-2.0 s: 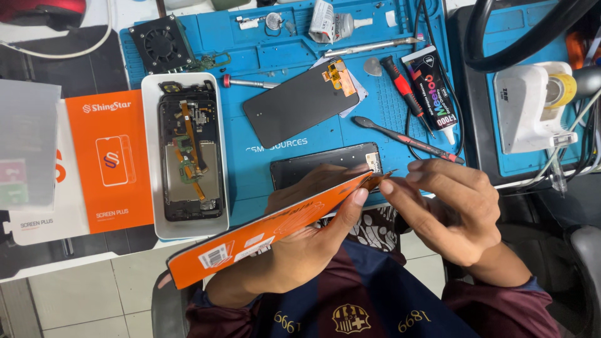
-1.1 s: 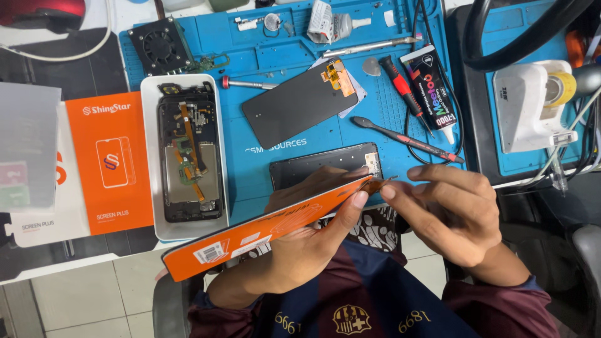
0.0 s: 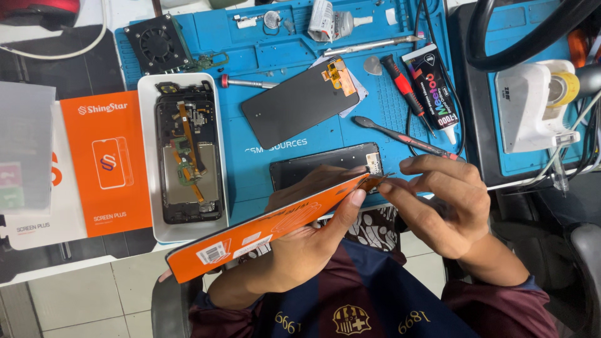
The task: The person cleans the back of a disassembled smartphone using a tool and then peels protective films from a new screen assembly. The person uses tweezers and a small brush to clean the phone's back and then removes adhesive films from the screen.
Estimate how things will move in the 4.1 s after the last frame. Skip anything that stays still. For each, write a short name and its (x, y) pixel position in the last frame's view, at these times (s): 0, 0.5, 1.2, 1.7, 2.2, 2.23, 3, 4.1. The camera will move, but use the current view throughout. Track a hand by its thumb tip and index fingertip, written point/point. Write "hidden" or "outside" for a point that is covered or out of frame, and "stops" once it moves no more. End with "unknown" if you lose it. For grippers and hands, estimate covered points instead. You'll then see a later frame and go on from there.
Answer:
orange-backed phone screen assembly: (269, 226) (272, 220) (276, 209) (299, 208) (363, 215) (365, 216) (361, 210) (246, 213)
left hand: (359, 193)/(363, 171) (360, 191)/(361, 166) (368, 188)/(367, 163) (405, 209)/(403, 184) (452, 235)/(451, 219) (454, 236)/(451, 219) (454, 234)/(447, 217) (329, 184)/(327, 182)
right hand: (386, 186)/(386, 181) (398, 164)/(393, 174) (388, 173)/(390, 175) (443, 196)/(446, 197) (480, 243)/(498, 253) (481, 247)/(499, 257) (463, 273)/(477, 283) (367, 213)/(363, 224)

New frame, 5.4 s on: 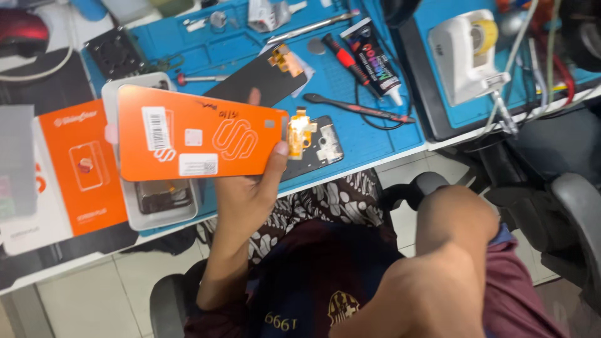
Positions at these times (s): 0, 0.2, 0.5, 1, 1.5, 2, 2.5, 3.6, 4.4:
orange-backed phone screen assembly: (202, 134) (209, 125) (248, 121) (287, 109) (291, 100) (310, 107) (296, 112) (301, 105) (312, 113)
left hand: (281, 144)/(270, 114) (286, 154)/(267, 115) (310, 165)/(274, 123) (324, 176)/(253, 96) (319, 167)/(239, 85) (344, 171)/(264, 78) (317, 156)/(249, 79) (323, 208)/(250, 93) (325, 199)/(266, 93)
right hand: (385, 299)/(383, 288) (402, 265)/(411, 257) (462, 204)/(495, 207) (417, 117)/(423, 114) (400, 135)/(410, 144) (362, 167)/(365, 107) (348, 177)/(336, 105) (357, 187)/(359, 169) (350, 184)/(357, 164)

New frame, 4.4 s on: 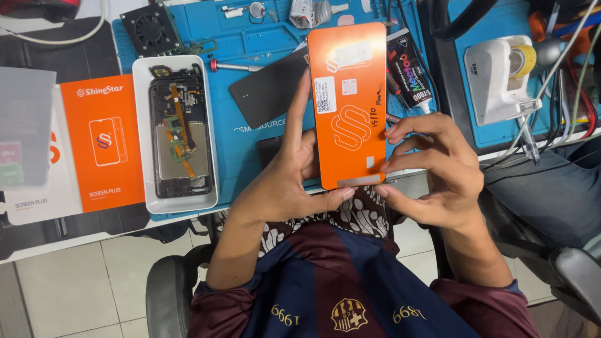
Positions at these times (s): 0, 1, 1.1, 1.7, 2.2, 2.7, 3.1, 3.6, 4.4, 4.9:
left hand: (349, 194)/(304, 80) (353, 190)/(304, 79) (352, 189)/(303, 78) (352, 185)/(301, 74) (354, 184)/(300, 73) (351, 181)/(298, 74) (351, 180)/(297, 76) (352, 180)/(300, 77) (351, 190)/(302, 77) (350, 187)/(302, 79)
right hand: (375, 182)/(386, 163) (374, 161)/(375, 146) (373, 160)/(374, 145) (387, 170)/(389, 147) (379, 170)/(386, 160) (381, 165)/(385, 157) stops

